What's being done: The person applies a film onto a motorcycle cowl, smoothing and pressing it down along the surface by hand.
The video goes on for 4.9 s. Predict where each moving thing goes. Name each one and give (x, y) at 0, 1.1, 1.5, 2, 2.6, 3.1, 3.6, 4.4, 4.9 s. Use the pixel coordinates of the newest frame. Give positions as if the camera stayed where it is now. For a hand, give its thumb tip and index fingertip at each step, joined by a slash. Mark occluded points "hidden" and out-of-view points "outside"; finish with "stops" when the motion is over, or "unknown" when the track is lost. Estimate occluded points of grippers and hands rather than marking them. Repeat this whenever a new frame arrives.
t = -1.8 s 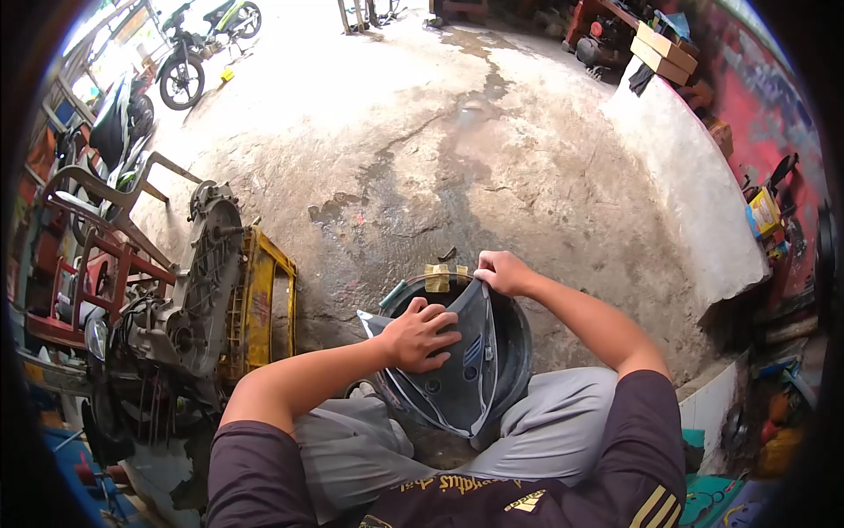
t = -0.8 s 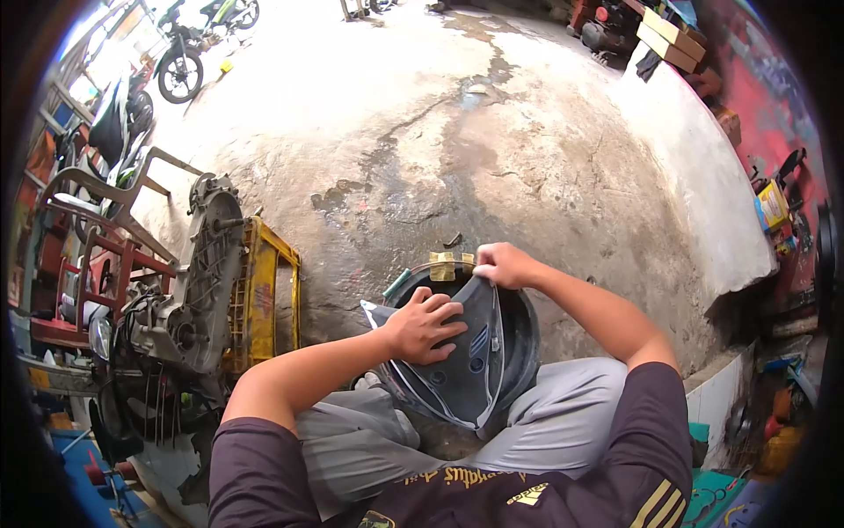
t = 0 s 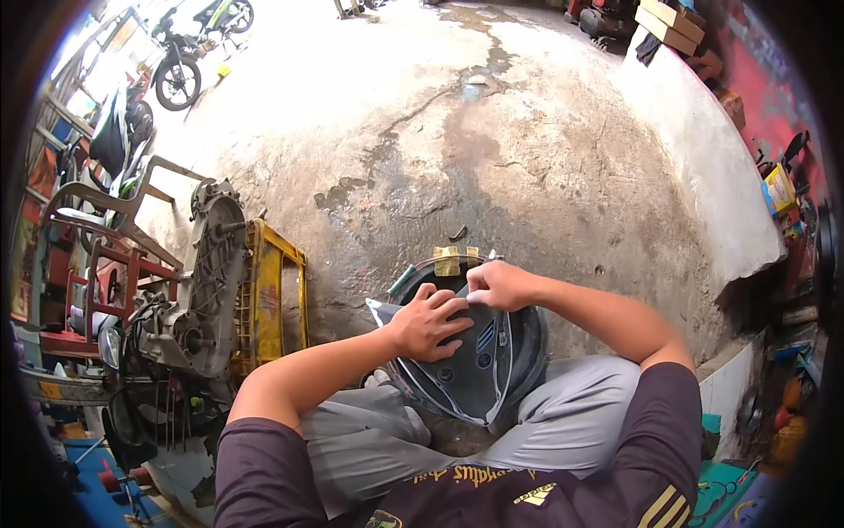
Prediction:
small piece of sandpaper: (468, 296) (493, 257) (485, 267) (492, 258) (481, 284) (479, 289) (481, 283) (493, 260) (494, 265)
right hand: (471, 301)/(479, 295) (492, 261)/(499, 258) (486, 272)/(490, 268) (490, 266)/(494, 263) (482, 292)/(487, 286) (480, 298)/(484, 293) (483, 288)/(486, 284) (492, 270)/(498, 267) (493, 272)/(498, 269)

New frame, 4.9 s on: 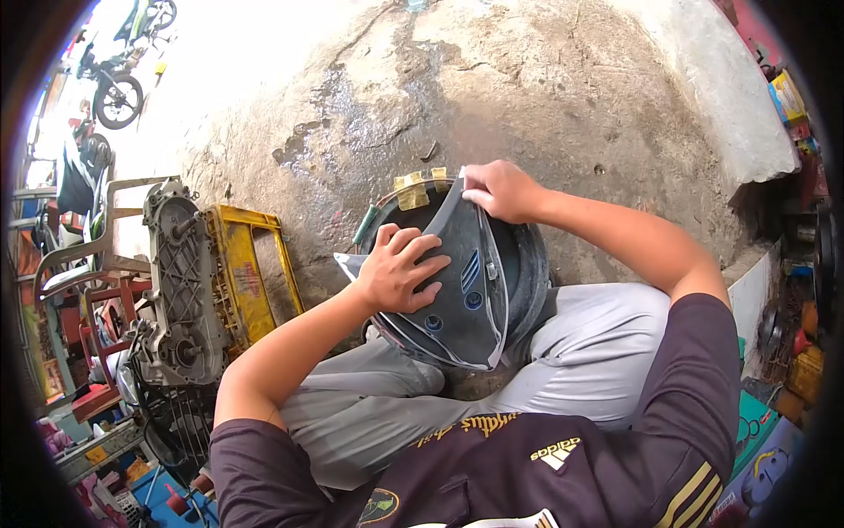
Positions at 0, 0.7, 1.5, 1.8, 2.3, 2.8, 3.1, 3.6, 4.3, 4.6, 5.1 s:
small piece of sandpaper: (466, 187) (462, 205) (465, 200) (464, 191) (472, 191) (464, 193) (457, 225) (463, 211) (477, 203) (470, 215) (473, 224)
right hand: (466, 196)/(472, 190) (465, 215)/(469, 208) (468, 210)/(473, 202) (467, 204)/(474, 198) (472, 201)/(478, 193) (463, 205)/(470, 197) (463, 237)/(466, 230) (467, 223)/(474, 216) (480, 215)/(486, 208) (474, 230)/(479, 224) (472, 243)/(481, 230)

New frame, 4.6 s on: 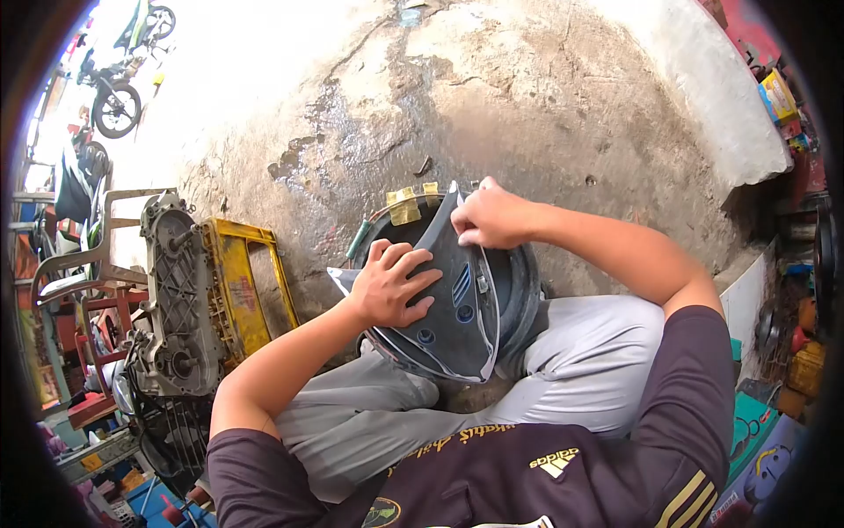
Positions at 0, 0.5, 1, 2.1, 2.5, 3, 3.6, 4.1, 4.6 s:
small piece of sandpaper: (460, 230) (463, 238) (462, 222) (457, 233) (462, 240) (460, 222) (463, 251) (466, 238) (454, 253)
right hand: (465, 244)/(469, 238) (463, 256)/(472, 244) (461, 234)/(470, 223) (456, 249)/(465, 236) (464, 255)/(470, 244) (461, 234)/(467, 224) (469, 265)/(472, 254) (469, 252)/(475, 241) (460, 267)/(464, 258)

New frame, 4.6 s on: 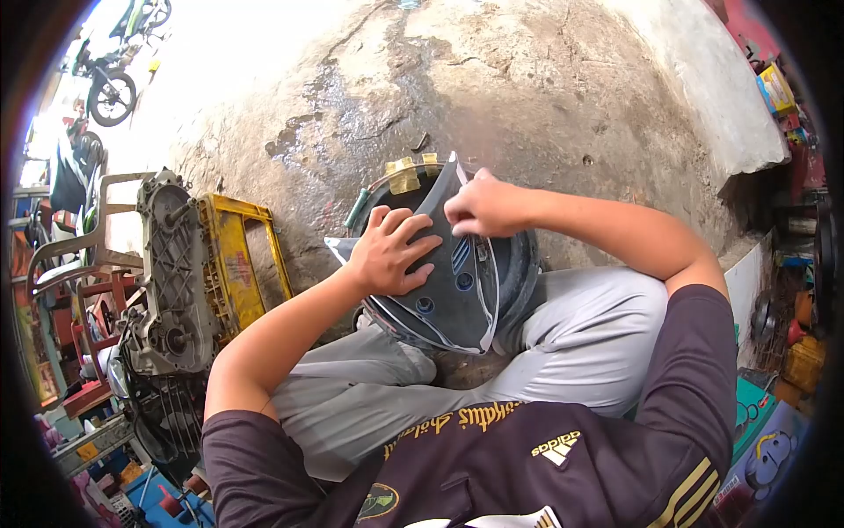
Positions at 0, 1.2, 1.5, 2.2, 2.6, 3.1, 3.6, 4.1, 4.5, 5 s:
small piece of sandpaper: (454, 220) (457, 185) (451, 196) (448, 219) (445, 206) (440, 223) (438, 204) (448, 186) (440, 199) (415, 214)
left hand: (425, 269)/(438, 243) (427, 268)/(437, 242) (425, 269)/(436, 243) (426, 269)/(438, 241) (427, 269)/(431, 250) (419, 298)/(436, 272) stops
right hand: (460, 234)/(464, 225) (458, 195)/(467, 188) (451, 205)/(459, 196) (449, 231)/(459, 220) (447, 215)/(455, 206) (441, 232)/(449, 220) (440, 213)/(447, 203) (448, 195)/(458, 189) (442, 208)/(449, 199) (421, 220)/(429, 211)

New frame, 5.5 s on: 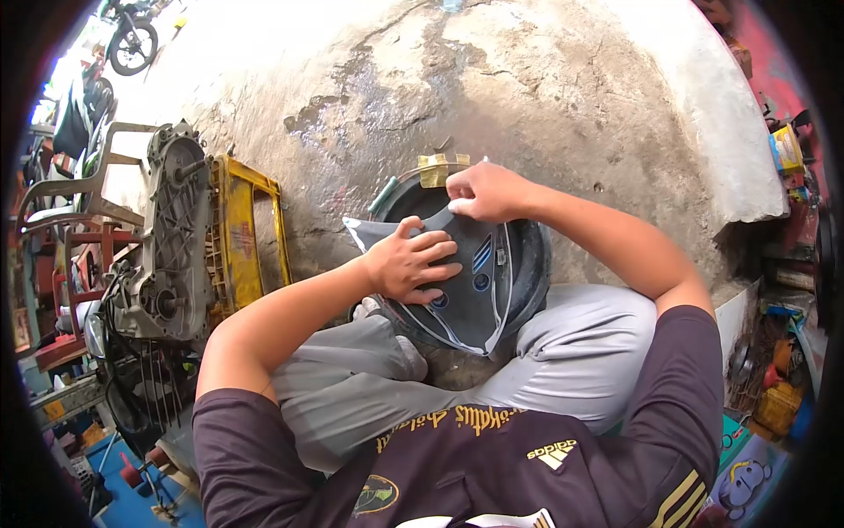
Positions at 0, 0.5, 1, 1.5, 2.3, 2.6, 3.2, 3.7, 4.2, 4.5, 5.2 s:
small piece of sandpaper: (451, 202) (463, 181) (475, 166) (489, 160) (467, 203) (471, 199) (481, 195) (482, 204) (485, 207) (489, 194) (482, 220)
right hand: (456, 211)/(462, 203) (465, 185)/(471, 183) (475, 168)/(480, 169) (487, 161)/(496, 161) (467, 209)/(477, 202) (471, 209)/(481, 203) (483, 202)/(489, 196) (483, 214)/(491, 207) (488, 217)/(495, 209) (488, 211)/(493, 203) (487, 233)/(491, 226)

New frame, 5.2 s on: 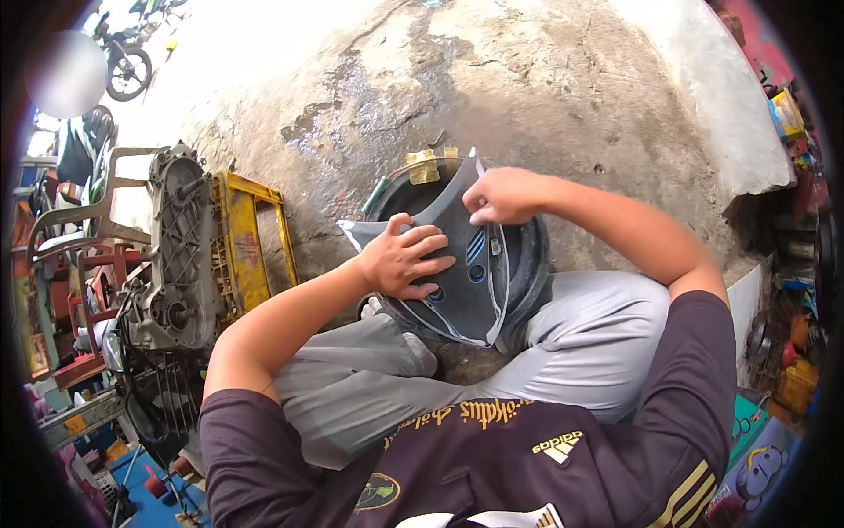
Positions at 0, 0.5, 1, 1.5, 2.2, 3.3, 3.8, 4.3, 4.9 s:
small piece of sandpaper: (472, 211) (478, 203) (482, 192) (486, 192) (479, 207) (485, 167) (494, 184) (498, 204) (493, 215)
right hand: (478, 224)/(482, 217) (482, 216)/(489, 208) (487, 209)/(491, 201) (490, 210)/(492, 202) (487, 222)/(488, 214) (495, 180)/(498, 174) (512, 194)/(509, 186) (496, 212)/(503, 207) (495, 224)/(503, 217)

